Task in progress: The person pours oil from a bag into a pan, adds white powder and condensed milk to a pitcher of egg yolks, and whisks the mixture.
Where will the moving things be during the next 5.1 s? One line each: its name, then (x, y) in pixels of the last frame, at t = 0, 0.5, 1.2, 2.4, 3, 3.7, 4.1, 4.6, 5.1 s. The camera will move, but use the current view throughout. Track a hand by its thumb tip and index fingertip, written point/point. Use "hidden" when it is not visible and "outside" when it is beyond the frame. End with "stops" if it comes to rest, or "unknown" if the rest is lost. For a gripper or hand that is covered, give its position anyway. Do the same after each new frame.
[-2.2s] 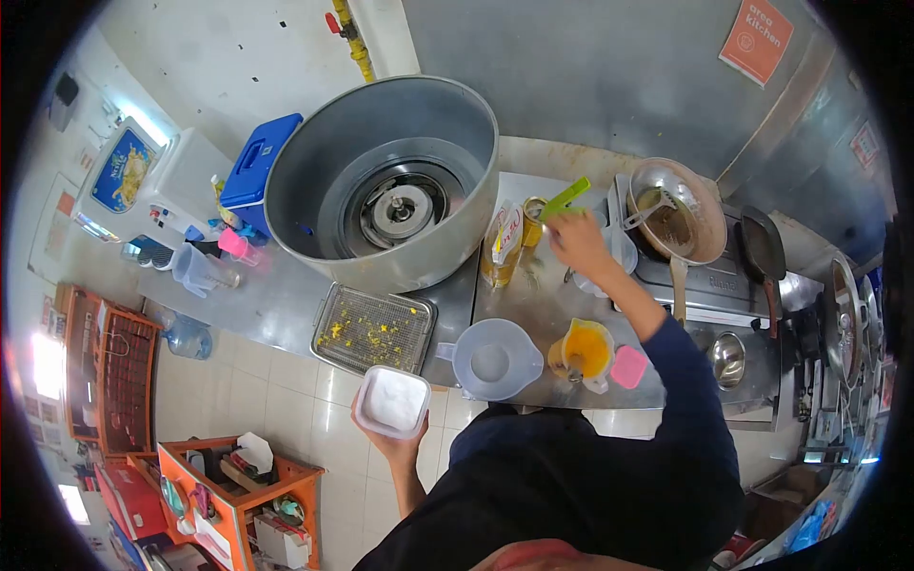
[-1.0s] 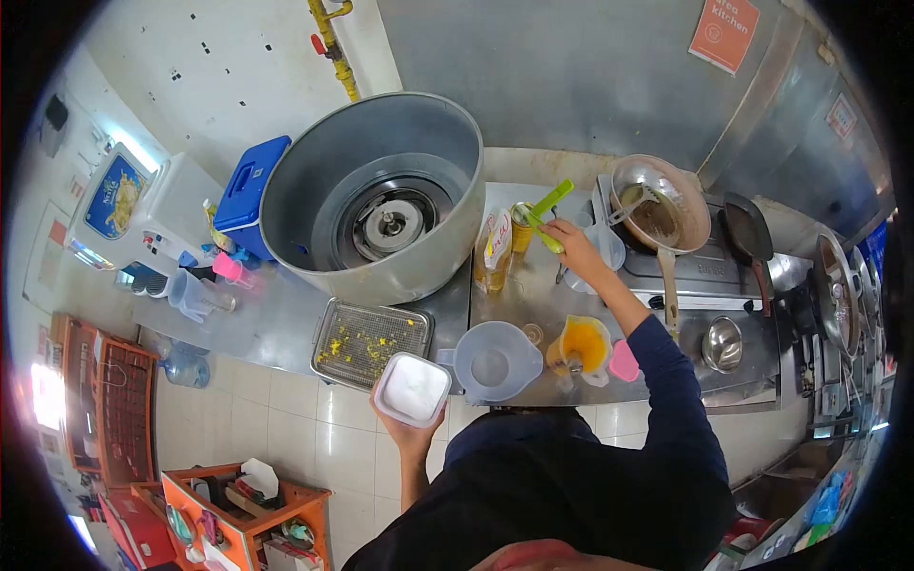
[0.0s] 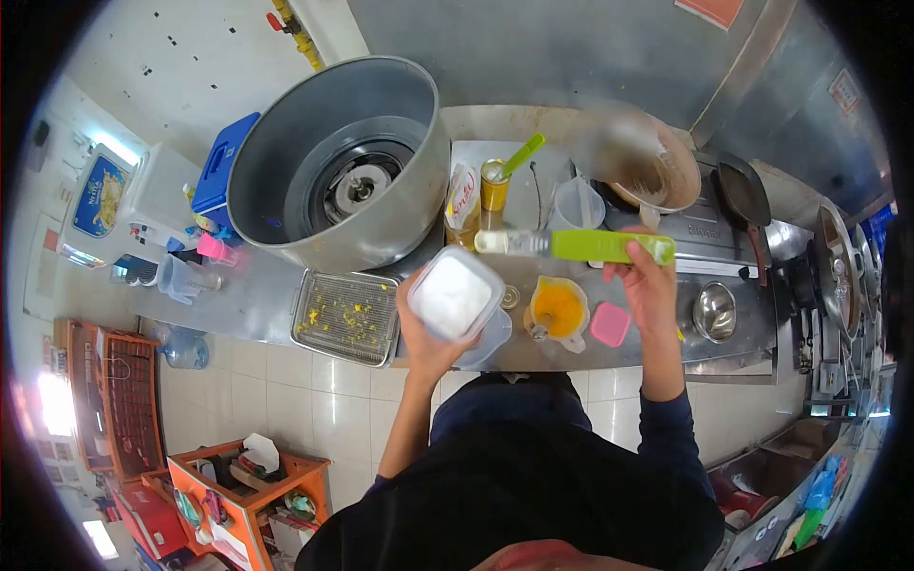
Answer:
square plastic tub of white powder: (456, 293) (518, 289) (526, 281) (530, 283) (525, 280) (488, 269) (489, 274) stops
green measuring spoon with clear tip: (583, 246) (608, 328) (597, 304) (605, 320) (591, 311) (617, 337) (605, 345) (608, 343) (614, 331)
left hand: (481, 322)/(421, 271) (536, 310)/(493, 254) (543, 303)/(502, 249) (541, 302)/(512, 248) (540, 303)/(506, 245) (510, 292)/(467, 250) (511, 296)/(468, 255) (512, 298)/(468, 258) (517, 299)/(475, 259)
right hand: (635, 241)/(623, 233) (620, 348)/(626, 317) (644, 300)/(630, 299) (621, 338)/(629, 322) (633, 309)/(620, 306) (642, 350)/(640, 343) (622, 359)/(623, 353) (628, 361)/(628, 353) (643, 350)/(633, 343)

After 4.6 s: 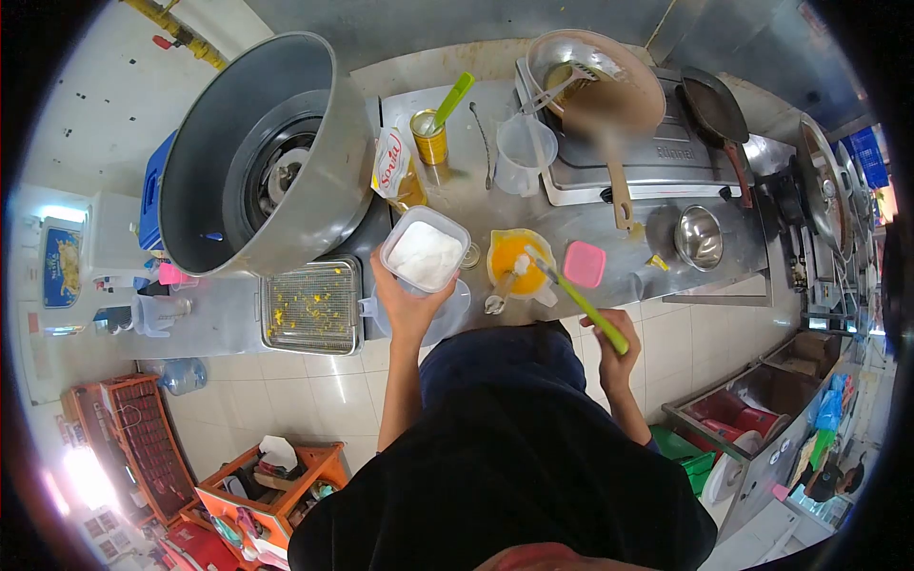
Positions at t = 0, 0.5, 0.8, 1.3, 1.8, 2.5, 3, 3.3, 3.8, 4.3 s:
square plastic tub of white powder: (426, 250) (432, 249) (447, 247) (437, 218) (464, 189) (460, 196) stops
green measuring spoon with clear tip: (578, 300) (584, 285) (510, 294) (571, 250) (611, 260) (720, 287) (674, 313) (633, 292) (654, 295) (578, 295)
all-green measuring spoon: (451, 101) (451, 101) (451, 101) (451, 101) (451, 101) (451, 101) (454, 103) (465, 82) (448, 159) (446, 247)
small gold tin can: (430, 137) (430, 137) (430, 137) (430, 137) (430, 137) (430, 137) (433, 137) (439, 113) (383, 215) (393, 281)
left hand: (455, 271)/(396, 238) (462, 271)/(404, 236) (473, 273)/(414, 229) (466, 242)/(412, 202) (471, 208)/(452, 173) (462, 148)/(450, 101) (449, 132)/(423, 106) (464, 115)/(429, 84) (436, 222)/(346, 170) (443, 289)/(356, 251)
right hand: (604, 319)/(603, 309) (619, 306)/(607, 297) (549, 325)/(552, 305) (586, 296)/(584, 278) (656, 278)/(635, 271) (729, 317)/(721, 305) (689, 342)/(679, 331) (694, 319)/(670, 306) (715, 273)/(696, 262) (558, 270)/(569, 261)

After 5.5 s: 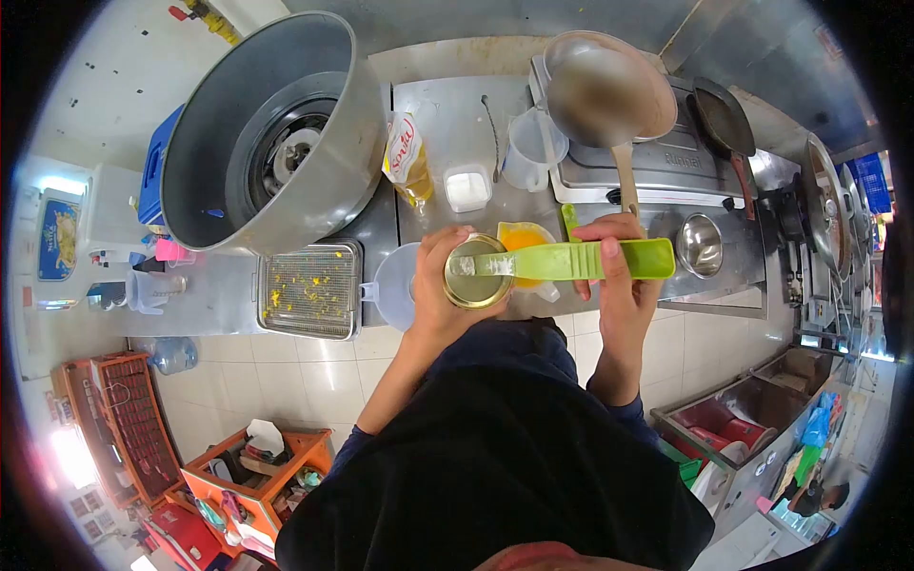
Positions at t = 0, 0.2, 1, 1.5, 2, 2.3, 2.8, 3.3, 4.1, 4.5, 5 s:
all-green measuring spoon: (574, 261) (577, 259) (556, 302) (547, 311) (559, 269) (577, 274) (572, 287) (578, 260) (612, 253) (561, 307) (564, 298)
small gold tin can: (477, 273) (473, 269) (433, 259) (480, 264) (479, 263) (492, 263) (503, 262) (498, 265) (459, 239) (431, 229) (430, 230)
left hand: (506, 282)/(463, 231) (503, 280)/(458, 229) (465, 266)/(414, 225) (494, 283)/(478, 225) (494, 278)/(477, 224) (504, 278)/(491, 225) (508, 285)/(510, 223) (504, 291)/(509, 221) (482, 264)/(459, 199) (459, 247)/(421, 190) (460, 248)/(421, 191)
right hand: (607, 239)/(587, 234) (640, 239)/(615, 234) (571, 338)/(560, 323) (542, 324)/(541, 288) (589, 261)/(572, 249) (616, 266)/(596, 254) (589, 277)/(574, 262) (607, 245)/(584, 236) (658, 257)/(639, 247) (574, 344)/(561, 323) (583, 334)/(569, 318)

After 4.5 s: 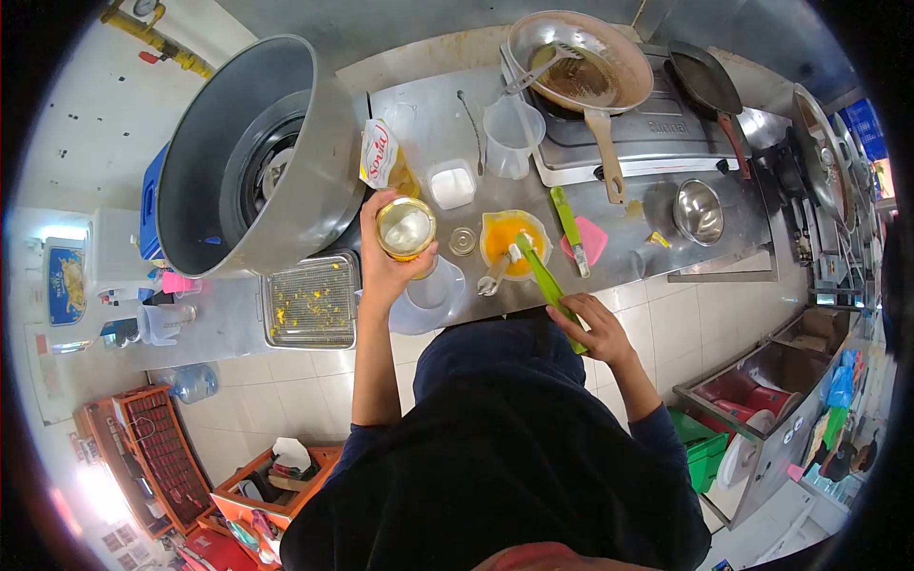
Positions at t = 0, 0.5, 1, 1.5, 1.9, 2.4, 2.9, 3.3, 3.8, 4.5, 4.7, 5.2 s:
all-green measuring spoon: (551, 291) (556, 281) (559, 266) (524, 256) (555, 243) (609, 247) (595, 256) (513, 263) (597, 213) (588, 244) (586, 236) (583, 233)
small gold tin can: (406, 228) (404, 229) (447, 229) (454, 241) (462, 235) (433, 216) (428, 213) (443, 212) (417, 145) (435, 129) stops
left hand: (436, 242)/(390, 192) (436, 243)/(389, 192) (471, 250)/(439, 193) (482, 260)/(450, 201) (485, 253)/(457, 196) (465, 231)/(422, 179) (457, 223)/(409, 178) (469, 231)/(428, 171) (448, 149)/(395, 104) (451, 119)/(423, 101) (448, 121)/(421, 98) (386, 302)/(356, 308)
right hand: (571, 328)/(553, 307) (581, 316)/(563, 301) (590, 283)/(583, 244) (532, 266)/(522, 241) (597, 236)/(579, 220) (651, 256)/(635, 234) (618, 277)/(612, 252) (549, 299)/(520, 268) (620, 240)/(623, 209) (599, 261)/(602, 258) (590, 262)/(599, 254) (574, 259)/(567, 245)

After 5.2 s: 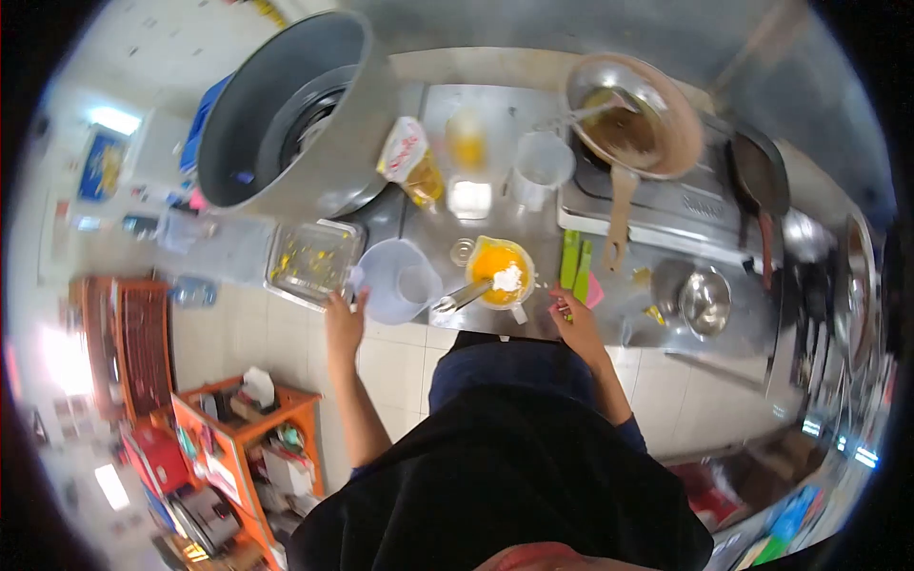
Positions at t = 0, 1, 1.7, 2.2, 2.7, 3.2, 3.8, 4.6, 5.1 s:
large empty translucent pitcher: (396, 281) (223, 295) (224, 249) stops
small pitcher of egg yolks: (501, 273) (495, 276) (405, 297) (349, 277) (344, 273) (350, 276) stops
steel wire whisk: (464, 295) (464, 294) (374, 312) (317, 289) (254, 302) (311, 243) (319, 242) (304, 246) (305, 250)
left hand: (365, 285)/(341, 281) (232, 304)/(217, 294) (218, 262)/(222, 255) (251, 312)/(249, 305) (361, 331)/(367, 315) (349, 307)/(360, 317) (339, 299)/(350, 310) stops
right hand: (554, 306)/(552, 291) (498, 306)/(503, 301) (417, 331)/(416, 335) (358, 310)/(364, 320) (277, 307)/(277, 285) (324, 219)/(334, 235) (332, 212)/(342, 223) (316, 209)/(326, 219) (318, 208)/(327, 219)

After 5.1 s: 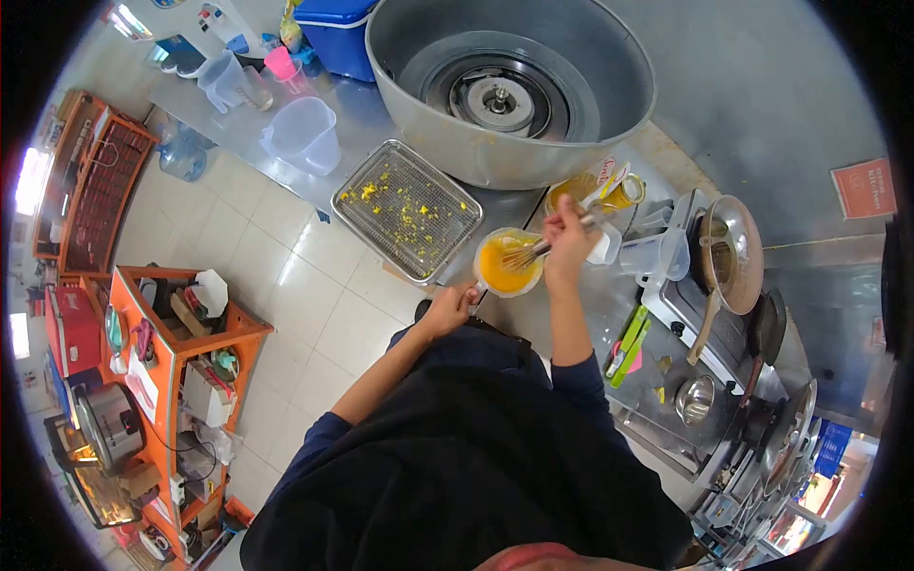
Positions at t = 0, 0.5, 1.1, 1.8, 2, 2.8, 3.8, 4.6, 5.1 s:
steel wire whisk: (548, 243) (546, 242) (560, 237) (536, 226) (544, 223) (547, 238) (560, 235) (545, 235) (535, 239)

